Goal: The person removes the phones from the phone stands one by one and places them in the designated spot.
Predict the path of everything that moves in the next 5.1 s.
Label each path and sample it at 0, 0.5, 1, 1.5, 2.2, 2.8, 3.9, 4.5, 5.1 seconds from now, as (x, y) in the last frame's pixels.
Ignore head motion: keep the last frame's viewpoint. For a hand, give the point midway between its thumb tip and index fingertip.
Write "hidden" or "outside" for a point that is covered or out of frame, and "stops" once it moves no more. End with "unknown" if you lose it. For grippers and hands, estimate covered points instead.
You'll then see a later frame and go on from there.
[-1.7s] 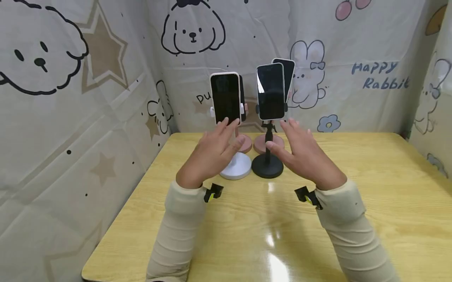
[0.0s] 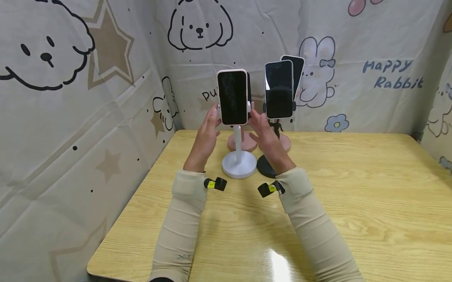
phone in pale pink case: (233, 97) (233, 97) (232, 99) (234, 102) (239, 108) (245, 115) (256, 117) (272, 121) (273, 121)
white phone stand: (239, 145) (239, 145) (238, 147) (239, 151) (244, 159) (250, 167) (258, 170) (270, 174) (270, 175)
left hand: (213, 108) (214, 109) (214, 108) (213, 109) (222, 122) (227, 131) (236, 132) (248, 136) (249, 136)
right hand: (250, 113) (249, 114) (247, 114) (249, 118) (253, 120) (256, 127) (267, 132) (281, 137) (271, 123)

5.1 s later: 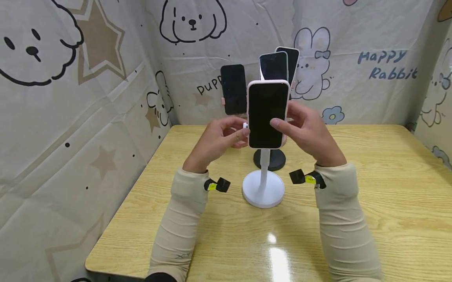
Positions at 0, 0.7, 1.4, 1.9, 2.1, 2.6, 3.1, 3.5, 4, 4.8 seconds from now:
right hand: (266, 116) (258, 110) (259, 109) (260, 110) (261, 110) (263, 110) (264, 111) (265, 110) (265, 110) (262, 112)

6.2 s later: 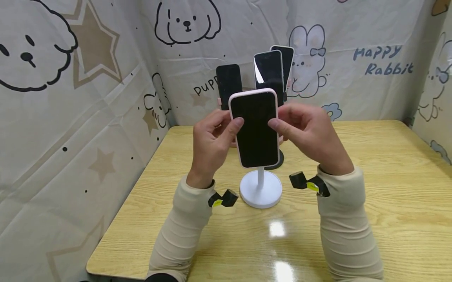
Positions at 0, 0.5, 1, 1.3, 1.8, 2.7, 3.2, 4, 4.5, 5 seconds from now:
phone in pale pink case: (255, 128) (259, 128) (283, 125) (323, 115) (349, 139) (357, 173) (357, 178) (357, 181) stops
left hand: (237, 121) (239, 119) (248, 116) (242, 118) (244, 121) (246, 124) (246, 124) unknown
right hand: (266, 123) (267, 129) (292, 124) (327, 113) (349, 136) (351, 167) (353, 170) (356, 174) (357, 178) (357, 178)

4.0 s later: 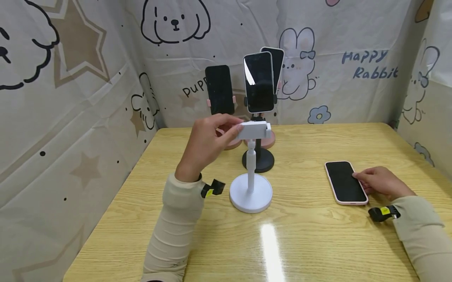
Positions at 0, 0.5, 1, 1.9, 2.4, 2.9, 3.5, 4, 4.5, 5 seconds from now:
white phone stand: (251, 168) (251, 168) (251, 168) (251, 168) (250, 170) (249, 170) (231, 148) (190, 143) (163, 141) (152, 149)

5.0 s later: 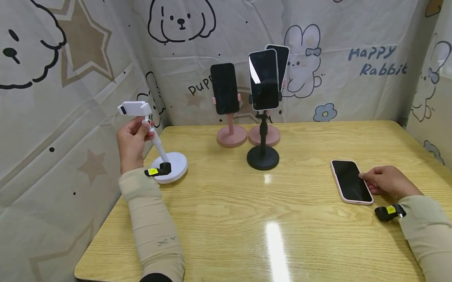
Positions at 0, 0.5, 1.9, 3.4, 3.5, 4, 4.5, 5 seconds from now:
left hand: (149, 120) (150, 124) (111, 108) (237, 98) (237, 98) (239, 98) (237, 98) (241, 102)
right hand: (351, 178) (350, 178) (357, 156) (284, 93) (283, 94) (280, 95) (279, 95) (273, 103)

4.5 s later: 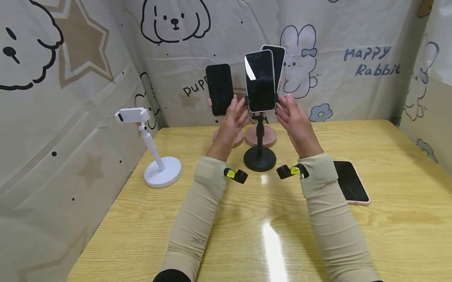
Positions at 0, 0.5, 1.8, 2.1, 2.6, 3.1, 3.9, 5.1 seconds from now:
phone in pale blue case: (260, 81) (260, 83) (258, 100) (258, 105) (257, 109) (257, 109) (256, 109) (260, 110)
black phone stand: (260, 139) (260, 142) (258, 162) (259, 167) (258, 172) stops
left hand: (233, 99) (237, 103) (238, 119) (238, 125) (237, 130) (237, 130) (239, 133) (240, 134)
right hand: (275, 97) (270, 105) (270, 117) (270, 122) (271, 127) (271, 127) (256, 106) (257, 104)

